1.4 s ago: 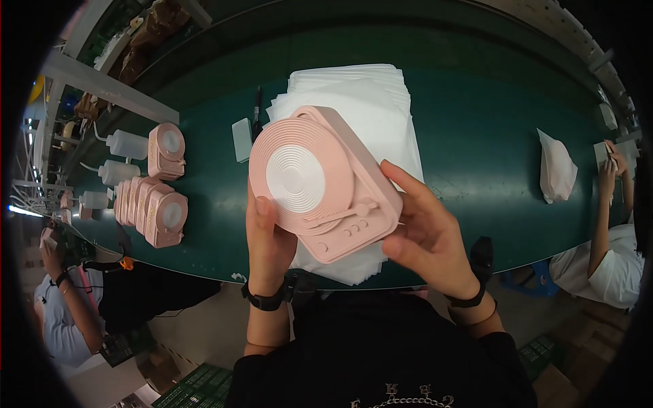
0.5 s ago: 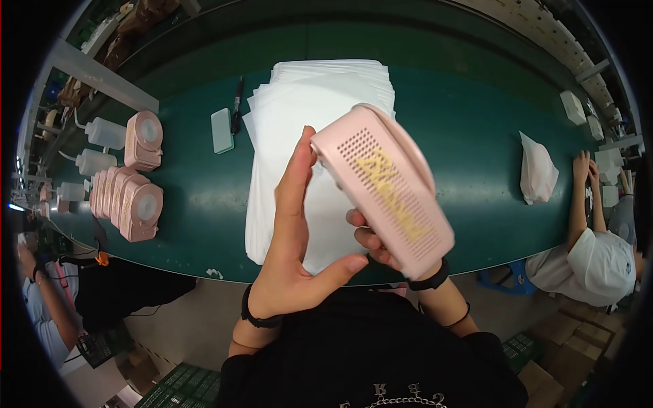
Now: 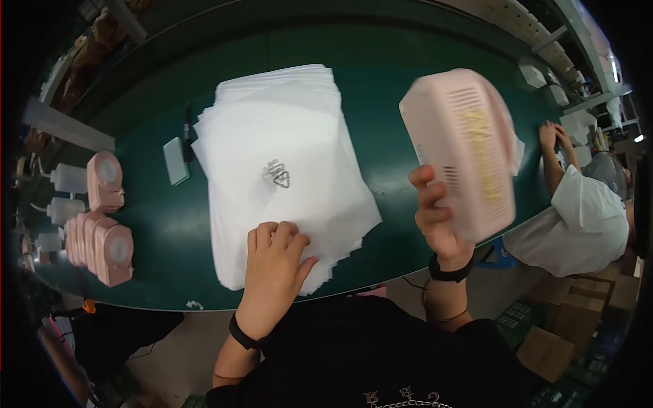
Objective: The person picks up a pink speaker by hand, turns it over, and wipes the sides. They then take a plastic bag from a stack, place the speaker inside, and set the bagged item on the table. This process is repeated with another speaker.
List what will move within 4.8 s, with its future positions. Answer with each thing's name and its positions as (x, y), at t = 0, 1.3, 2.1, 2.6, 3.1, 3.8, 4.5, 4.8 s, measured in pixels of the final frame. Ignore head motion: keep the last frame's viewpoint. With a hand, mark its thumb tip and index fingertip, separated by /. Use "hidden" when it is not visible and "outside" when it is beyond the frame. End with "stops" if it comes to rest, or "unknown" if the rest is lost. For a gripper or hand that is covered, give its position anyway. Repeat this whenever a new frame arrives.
pink record-player speaker: (461, 153) (394, 274) (421, 295) (379, 260) (377, 189) (222, 219) (265, 318) (257, 272)
translucent white plastic bag: (286, 184) (282, 183) (293, 183) (285, 191) (308, 192) (220, 215) (251, 236) (297, 250)
left hand: (308, 260)/(301, 239) (325, 222)/(327, 218) (308, 199)/(321, 176) (342, 223)/(352, 192) (380, 260)/(399, 229) (121, 197)/(151, 142) (216, 206)/(239, 180) (249, 233)/(251, 176)
right hand: (468, 173)/(416, 154) (438, 266)/(381, 211) (470, 258)/(403, 207) (404, 257)/(412, 182) (399, 222)/(430, 161) (297, 231)/(266, 199) (282, 360)/(322, 292) (431, 255)/(450, 232)

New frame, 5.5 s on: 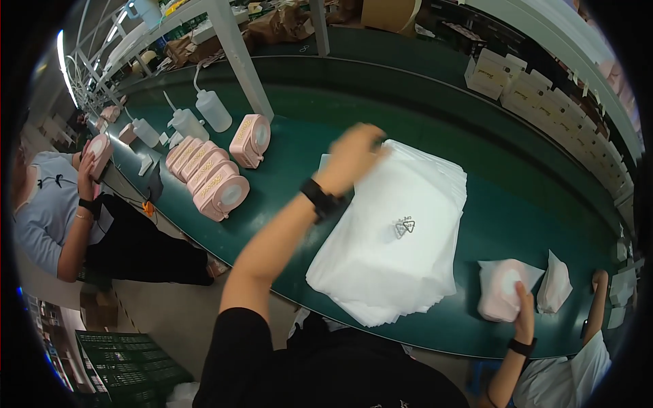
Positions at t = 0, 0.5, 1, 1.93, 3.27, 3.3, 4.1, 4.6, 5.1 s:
pink record-player speaker: (503, 290) (542, 290) (538, 282) stops
pink record-player speaker: (251, 141) (277, 140) (411, 227) (411, 249) (411, 261) (411, 261) (394, 242) (389, 229) (422, 243)
translucent white plastic bag: (505, 286) (544, 288) (538, 280) stops
left hand: (387, 155)/(377, 138) (275, 152)/(266, 124) (393, 230)/(379, 188) (411, 250)/(386, 215) (408, 264)/(397, 216) (408, 264)/(397, 216) (342, 246)/(353, 201) (331, 218)/(355, 201) (385, 246)/(384, 198)
right hand: (520, 283)/(513, 278) (557, 274)/(565, 263) (416, 263)/(447, 207) (421, 268)/(441, 222) (424, 270)/(438, 230) (424, 270)/(438, 230) (415, 287)/(426, 243) (428, 298)/(446, 241) (455, 264)/(438, 241)

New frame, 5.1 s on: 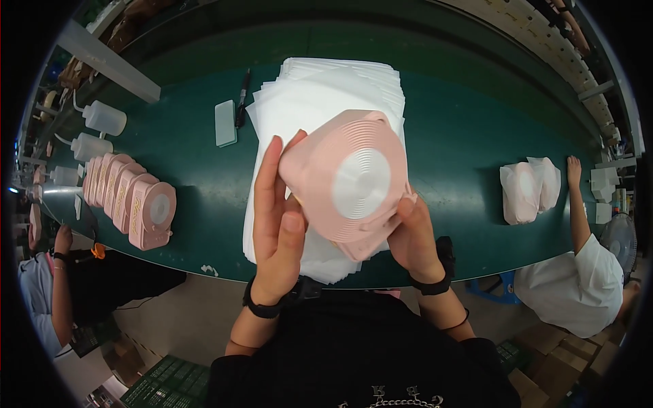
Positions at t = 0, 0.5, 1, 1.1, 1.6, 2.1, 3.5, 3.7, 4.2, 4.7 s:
pink record-player speaker: (349, 184) (502, 174) (524, 226) (499, 242) (450, 205) (438, 207) (394, 185) (388, 224) (351, 194) (310, 202)
translucent white plastic bag: (311, 112) (331, 164) (333, 160) (337, 160) (345, 167) (333, 168) (338, 149) (313, 195) (329, 171) (261, 184)
left hand: (283, 218)/(275, 140) (358, 253)/(360, 236) (374, 216)/(370, 212) (375, 209)/(373, 209) (306, 158)/(323, 159) (347, 178)/(356, 176) (395, 250)/(413, 228) (400, 237)/(417, 214) (279, 153)/(297, 136) (126, 30)/(192, 19)
right hand: (408, 197)/(380, 165) (469, 173)/(455, 178) (514, 229)/(487, 205) (499, 240)/(468, 219) (475, 215)/(446, 184) (465, 215)/(422, 193) (432, 208)/(418, 185) (396, 240)/(406, 198) (350, 235)/(367, 155) (316, 205)/(307, 198)

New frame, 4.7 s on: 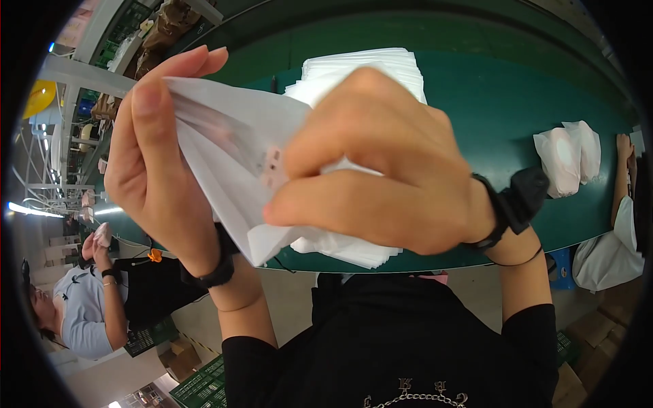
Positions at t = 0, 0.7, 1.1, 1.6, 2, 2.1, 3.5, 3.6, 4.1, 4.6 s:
pink record-player speaker: (559, 162) (559, 162) (559, 162) (559, 162) (589, 149) (589, 147) (586, 157) stops
pink record-player speaker: (281, 168) (448, 174) (427, 207) (520, 176) (551, 163) stops
pink record-player speaker: (203, 215) (203, 215) (203, 215) (203, 215) (214, 212) (221, 213) (344, 194) (344, 191) (347, 194) (447, 147)
translucent white plastic bag: (557, 159) (557, 159) (557, 159) (557, 159) (588, 147) (588, 145) (586, 155) stops
translucent white plastic bag: (255, 163) (503, 167) (411, 201) (511, 176) (543, 160) stops
left hand: (143, 82)/(191, 58) (373, 187)/(391, 163) (398, 234)/(423, 227) (290, 169)/(254, 140) (217, 222)/(195, 201) (221, 230)/(198, 206) (292, 200)/(323, 173) (288, 200)/(318, 171) (272, 206)/(289, 164) (380, 228)/(380, 210)
right hand: (315, 179)/(291, 170) (536, 136)/(512, 113) (443, 216)/(437, 169) (541, 162)/(535, 155) (574, 153)/(573, 148) (579, 152)/(581, 145) (366, 280)/(376, 174) (367, 277)/(378, 175) (395, 206)/(386, 168) (427, 169)/(402, 172)

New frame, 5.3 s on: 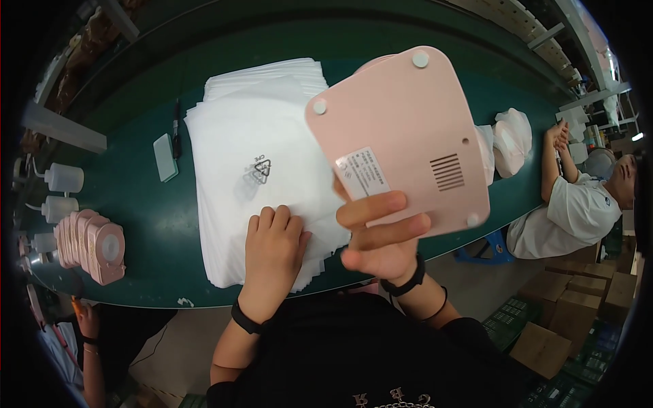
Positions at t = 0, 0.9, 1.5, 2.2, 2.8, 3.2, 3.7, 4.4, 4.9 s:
pink record-player speaker: (400, 148) (332, 245) (373, 224) (391, 202) (389, 255) (340, 217) (334, 187) (317, 200) (248, 200)
translucent white plastic bag: (263, 178) (264, 155) (252, 171) (266, 186) (271, 208) (257, 204) (275, 156) (272, 165) (202, 139)
left hand: (305, 235)/(296, 230) (303, 209)/(305, 201) (293, 202)/(297, 201) (291, 214)/(294, 205) (276, 196)/(278, 192) (272, 202)/(267, 194) (332, 241)/(334, 230) (238, 183)/(246, 179) (112, 163)/(131, 128)
right hand: (406, 172)/(373, 166) (386, 243)/(324, 208) (396, 193)/(323, 190) (401, 183)/(335, 178) (427, 225)/(386, 199) (341, 234)/(351, 183) (337, 195)/(333, 165) (294, 172)/(289, 150) (261, 185)/(236, 160)

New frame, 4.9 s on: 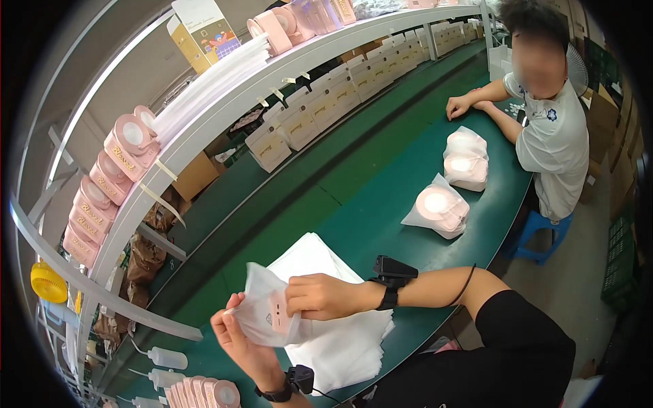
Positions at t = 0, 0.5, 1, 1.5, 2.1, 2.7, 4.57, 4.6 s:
pink record-player speaker: (276, 311) (304, 330) (304, 287) (365, 272) (411, 251) (426, 215) (364, 252) (364, 252)
pink record-player speaker: (223, 395) (223, 395) (223, 395) hidden hidden (228, 403) (334, 333) (334, 333)
translucent white plastic bag: (265, 308) (302, 326) (307, 270) (371, 273) (407, 250) (422, 217) (363, 254) (363, 254)
left hand: (226, 320)/(229, 308) (275, 316)/(276, 287) (301, 322)/(309, 301) (363, 304)/(353, 273) (306, 334)/(300, 315) (214, 382)/(197, 379) (335, 366)/(296, 334) (336, 366)/(296, 334)
right hand: (304, 317)/(283, 309) (310, 344)/(307, 335) (312, 254)/(316, 237) (383, 272)/(368, 268) (419, 256)/(421, 240) (442, 225)/(423, 206) (353, 345)/(336, 299) (353, 345)/(336, 299)

